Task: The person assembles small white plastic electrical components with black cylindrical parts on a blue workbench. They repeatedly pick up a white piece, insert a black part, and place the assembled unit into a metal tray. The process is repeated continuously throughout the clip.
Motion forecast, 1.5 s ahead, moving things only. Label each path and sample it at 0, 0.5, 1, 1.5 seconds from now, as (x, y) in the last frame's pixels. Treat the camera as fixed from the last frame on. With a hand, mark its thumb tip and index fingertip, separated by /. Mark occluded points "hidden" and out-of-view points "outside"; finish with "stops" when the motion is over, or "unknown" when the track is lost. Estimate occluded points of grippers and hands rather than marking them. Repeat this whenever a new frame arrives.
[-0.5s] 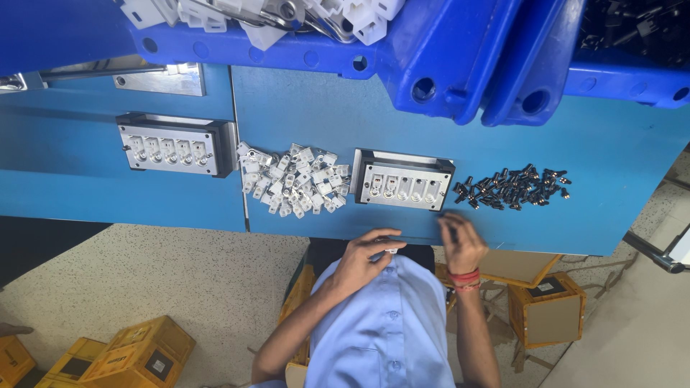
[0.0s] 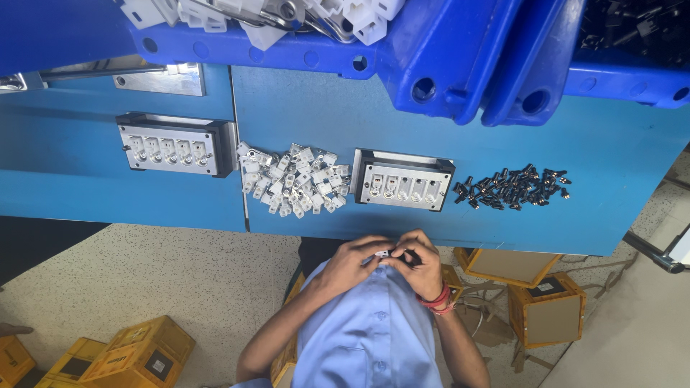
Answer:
white plastic connector housing: (382, 254) (373, 246) (387, 238) (406, 188)
left hand: (380, 257)/(392, 244) (378, 251)/(383, 235) (393, 267)/(393, 226) (346, 204)/(343, 190)
right hand: (387, 258)/(395, 250) (393, 296)/(390, 286) (399, 261)/(400, 248) (398, 199)/(410, 184)

